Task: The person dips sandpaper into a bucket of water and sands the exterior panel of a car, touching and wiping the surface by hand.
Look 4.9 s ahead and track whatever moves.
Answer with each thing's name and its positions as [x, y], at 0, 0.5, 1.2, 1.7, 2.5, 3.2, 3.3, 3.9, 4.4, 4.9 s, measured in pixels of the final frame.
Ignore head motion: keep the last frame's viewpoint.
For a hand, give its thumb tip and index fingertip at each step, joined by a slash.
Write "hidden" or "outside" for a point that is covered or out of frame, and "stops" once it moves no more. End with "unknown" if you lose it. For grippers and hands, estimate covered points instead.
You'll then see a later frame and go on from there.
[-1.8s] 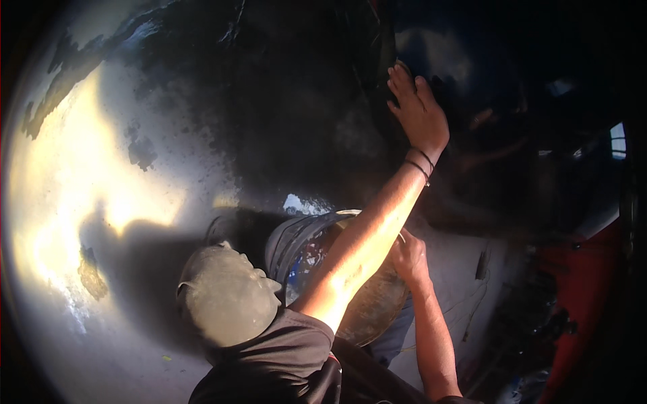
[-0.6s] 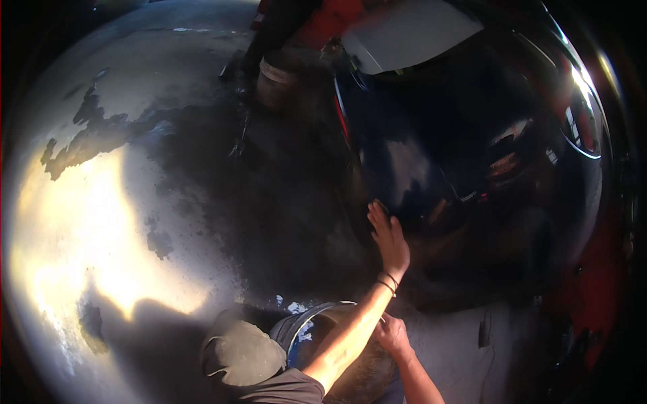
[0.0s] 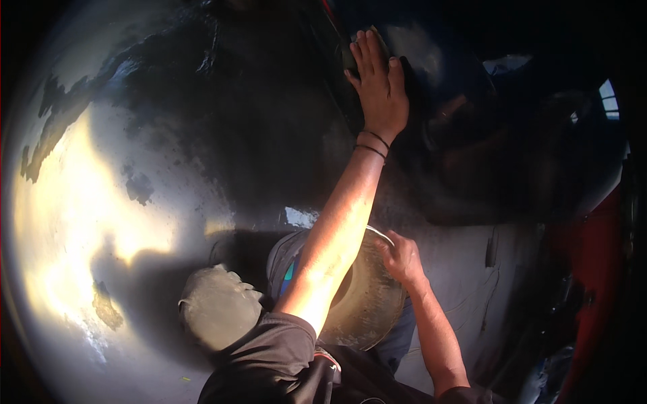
gray sandpaper sheet: [370, 44] [399, 54] [445, 74] [444, 58] outside outside outside outside outside outside
gray plastic water bucket: [344, 285] [334, 286] [319, 280] [343, 287] [332, 280] stops
left hand: [402, 69]/[370, 42] [397, 7]/outside [470, 92]/[420, 49] [467, 90]/[430, 44] outside outside outside outside outside outside
right hand: [378, 243]/[382, 239] [372, 243]/[377, 241] [367, 236]/[369, 234] [372, 226]/[385, 202] [462, 49]/[473, 24] [456, 21]/[477, 5] outside [439, 15]/outside [455, 23]/[471, 4] [449, 22]/[465, 3]

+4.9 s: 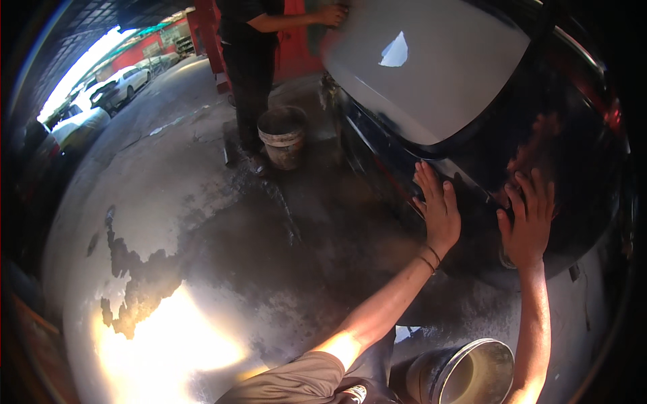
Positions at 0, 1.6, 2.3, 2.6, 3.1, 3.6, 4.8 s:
gray sandpaper sheet: [428, 174] hidden [416, 209] [419, 309] [386, 339] [381, 332] [434, 344]
gray plastic water bucket: [463, 378] [463, 378] [463, 378] [463, 378] [459, 368] [392, 345] [399, 354]
left hand: [442, 178]/[418, 160] [333, 91]/[328, 83] [418, 221]/[420, 211] [419, 313]/[422, 308] [376, 355]/[381, 340] [386, 341]/[385, 327] [436, 347]/[444, 347]
right hand: [504, 207]/[511, 183] [505, 202]/[512, 176] [496, 241]/[506, 219] [446, 353]/[468, 342] [414, 377]/[431, 345] [343, 380]/[339, 360] [437, 342]/[437, 333]

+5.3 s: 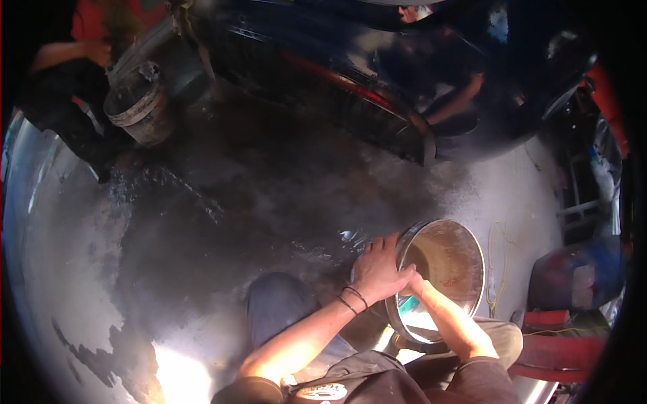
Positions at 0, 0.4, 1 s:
gray sandpaper sheet: [456, 236] [458, 223] [398, 59]
gray plastic water bucket: [430, 283] [422, 281] [403, 274]
left hand: [409, 266]/[392, 233] [398, 263]/[391, 243] [389, 240]/[375, 220]
right hand: [394, 286]/[391, 282] [463, 235]/[446, 223] [412, 87]/[387, 62]

